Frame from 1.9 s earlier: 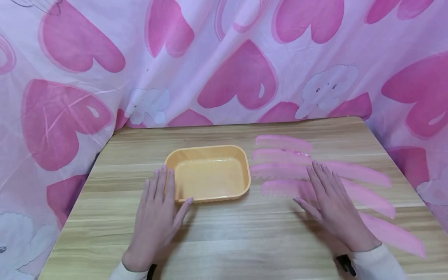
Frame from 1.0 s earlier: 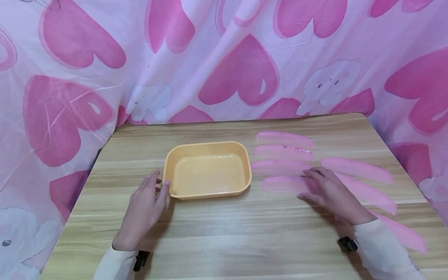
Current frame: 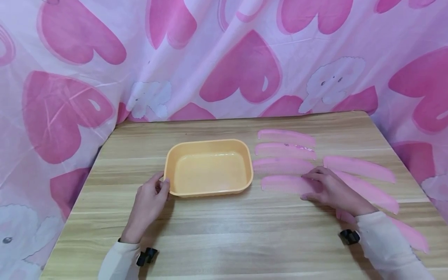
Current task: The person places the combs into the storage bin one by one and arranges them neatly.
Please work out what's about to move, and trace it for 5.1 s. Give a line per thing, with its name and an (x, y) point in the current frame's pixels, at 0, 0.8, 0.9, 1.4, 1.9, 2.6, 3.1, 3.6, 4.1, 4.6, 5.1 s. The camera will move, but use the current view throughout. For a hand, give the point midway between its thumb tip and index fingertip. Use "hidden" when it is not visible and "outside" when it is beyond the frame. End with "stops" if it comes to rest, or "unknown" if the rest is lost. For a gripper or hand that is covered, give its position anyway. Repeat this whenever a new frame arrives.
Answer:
pink plastic comb: (293, 184) (291, 185) (291, 185) (293, 180) (292, 169) (263, 154) (234, 149) (213, 154) (208, 162) (206, 167) (205, 168)
right hand: (304, 188) (304, 190) (304, 191) (307, 186) (307, 174) (278, 157) (248, 153) (225, 156) (216, 164) (215, 169) (217, 173)

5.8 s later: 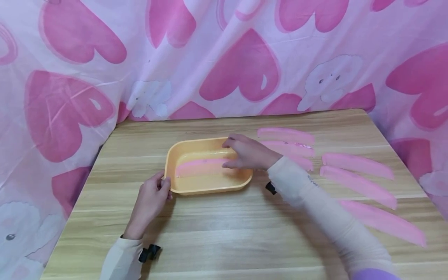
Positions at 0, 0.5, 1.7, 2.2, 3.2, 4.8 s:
pink plastic comb: (382, 219) (382, 219) (382, 219) (386, 219) (366, 206) (335, 180)
right hand: (224, 158) (262, 152) (358, 187) (381, 211) (362, 207) (323, 177)

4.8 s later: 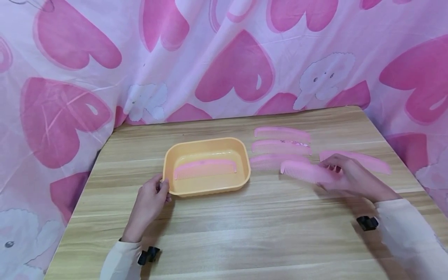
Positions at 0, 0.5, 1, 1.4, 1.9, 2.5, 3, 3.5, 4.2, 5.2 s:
pink plastic comb: (319, 174) (290, 158) (253, 146) (226, 146) (209, 153) (205, 162) (205, 167) stops
right hand: (319, 174) (297, 159) (259, 150) (232, 151) (214, 155) (209, 163) (208, 168) (208, 169) (219, 157) (299, 152)

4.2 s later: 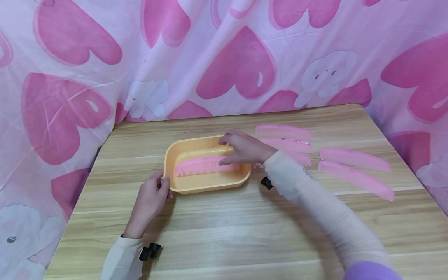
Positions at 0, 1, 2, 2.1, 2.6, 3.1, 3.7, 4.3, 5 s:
pink plastic comb: (357, 177) (357, 177) (357, 177) (364, 177) (361, 176) (361, 177) (360, 177) (347, 166) (297, 149)
right hand: (220, 155) (300, 149) (350, 172) (351, 175) (353, 179) (355, 183) (347, 174) (340, 165) (297, 150)

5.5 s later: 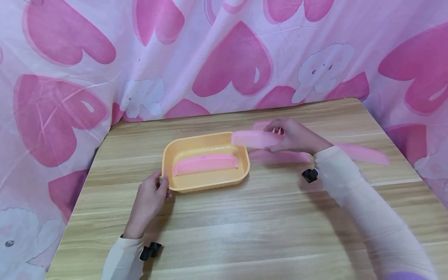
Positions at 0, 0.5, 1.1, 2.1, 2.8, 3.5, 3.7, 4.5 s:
pink plastic comb: (264, 140) (232, 141) (210, 148) (205, 161) stops
right hand: (268, 141) (238, 145) (214, 150) (207, 162) (207, 162) (217, 150) (223, 147) (259, 137)

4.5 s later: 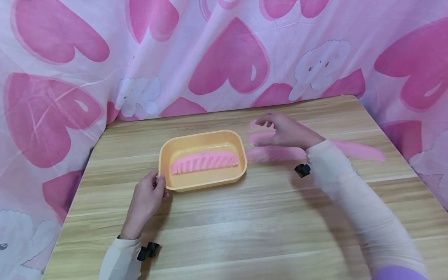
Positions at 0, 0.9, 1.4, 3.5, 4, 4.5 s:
right hand: (256, 134) (314, 139) (339, 147) unknown

